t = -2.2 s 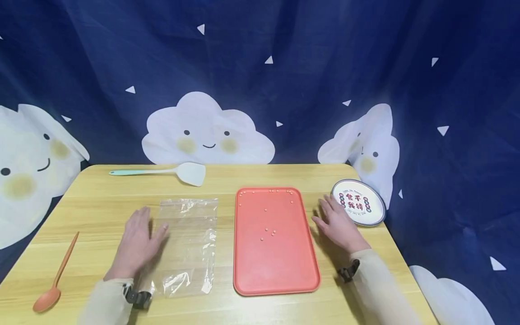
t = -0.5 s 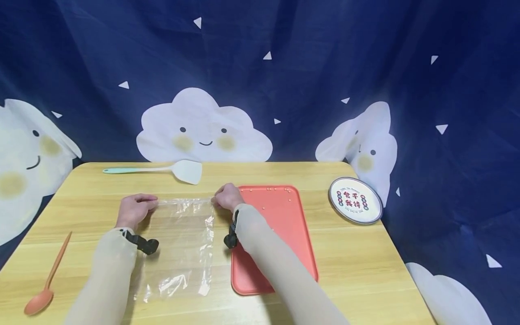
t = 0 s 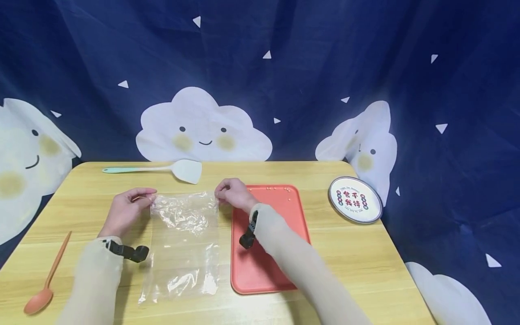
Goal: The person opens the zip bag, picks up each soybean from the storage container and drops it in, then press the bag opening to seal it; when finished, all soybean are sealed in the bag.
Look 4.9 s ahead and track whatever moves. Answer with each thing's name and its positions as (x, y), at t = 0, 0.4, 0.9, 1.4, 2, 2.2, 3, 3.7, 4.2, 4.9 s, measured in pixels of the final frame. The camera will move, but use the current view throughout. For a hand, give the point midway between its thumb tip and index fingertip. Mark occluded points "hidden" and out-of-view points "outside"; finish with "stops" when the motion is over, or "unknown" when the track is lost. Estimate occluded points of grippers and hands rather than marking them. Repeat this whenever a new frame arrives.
clear plastic zip bag: (183, 244) (197, 235) (212, 232) (232, 241) (238, 250) (237, 252) (236, 254) stops
left hand: (151, 194) (160, 195) (175, 193) (197, 200) (209, 210) (209, 210) (215, 207) (238, 221) stops
right hand: (214, 195) (225, 190) (251, 188) (262, 189) (256, 209) (254, 210) (252, 215) stops

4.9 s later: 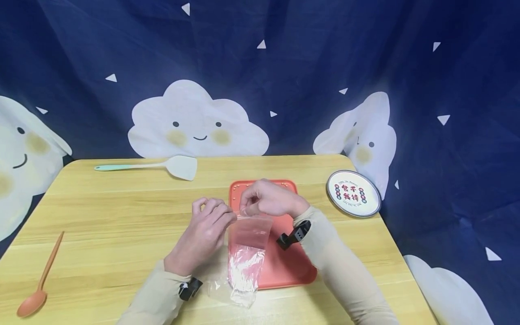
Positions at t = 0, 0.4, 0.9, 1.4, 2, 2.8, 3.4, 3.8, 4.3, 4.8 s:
clear plastic zip bag: (234, 255) (234, 246) (233, 232) (226, 228) (234, 231) (228, 235) (224, 236) (203, 236) (185, 232) (188, 235)
left hand: (232, 221) (233, 226) (235, 232) (235, 238) (236, 235) (195, 205) (187, 215) (157, 212) (138, 218) (149, 226)
right hand: (243, 213) (246, 202) (246, 190) (254, 184) (246, 189) (239, 197) (236, 193) (261, 197) (269, 223) (267, 226)

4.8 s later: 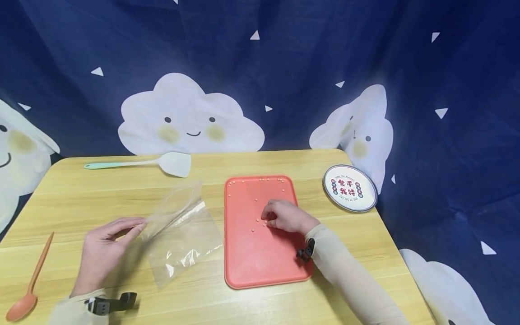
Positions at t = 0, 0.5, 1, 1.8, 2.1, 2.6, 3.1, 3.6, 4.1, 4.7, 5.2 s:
small yellow soybean: (265, 220) (265, 220) (240, 197) hidden hidden hidden hidden hidden hidden hidden hidden
small yellow soybean: (263, 225) (263, 225) (263, 225) (263, 225) (263, 225) (263, 225) (264, 225) (262, 221) (221, 198) (182, 207) hidden
left hand: (140, 226) (146, 226) (147, 226) (150, 228) (148, 228) (152, 227) stops
right hand: (263, 223) (264, 221) (237, 199) (178, 209) (195, 200) (253, 211) (260, 226) (260, 222) (218, 198) (179, 208) (202, 197)

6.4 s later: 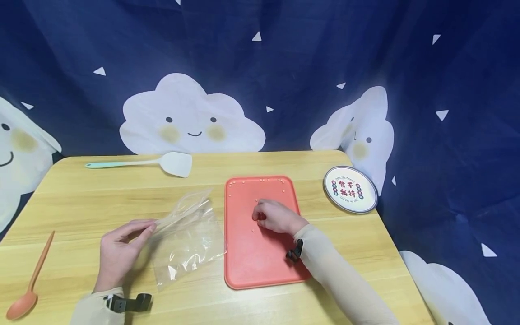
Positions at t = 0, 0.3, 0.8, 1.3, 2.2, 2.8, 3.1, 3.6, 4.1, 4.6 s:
small yellow soybean: (258, 220) (258, 219) (246, 209) (198, 196) hidden hidden hidden hidden hidden hidden
small yellow soybean: (253, 231) (253, 231) (253, 231) (253, 231) (253, 231) (253, 231) (253, 231) (252, 231) (245, 220) (210, 200)
right hand: (254, 223) (256, 222) (242, 210) (196, 197) (200, 200) (244, 223) (248, 231) (250, 232) (243, 222) (208, 204)

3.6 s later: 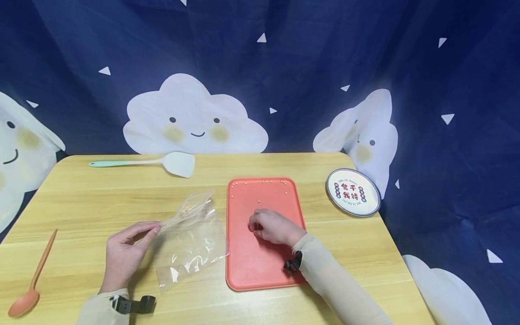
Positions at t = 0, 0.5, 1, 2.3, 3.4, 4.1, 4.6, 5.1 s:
small yellow soybean: (254, 232) (247, 221) (213, 200) hidden hidden hidden hidden hidden
small yellow soybean: (259, 201) (259, 201) hidden hidden (258, 201) (249, 195) (205, 198) (188, 207)
right hand: (252, 233) (245, 223) (211, 204) (229, 195) (257, 203) (246, 197) (202, 200) (184, 208)

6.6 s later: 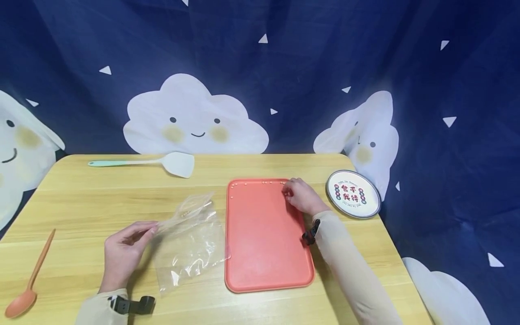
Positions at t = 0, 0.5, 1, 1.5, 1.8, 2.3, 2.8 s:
small yellow soybean: (286, 193) (286, 192) (279, 191) (224, 198) (191, 204) hidden hidden
right hand: (283, 195) (284, 195) (276, 192) (221, 198) (187, 207) (184, 208) (216, 191)

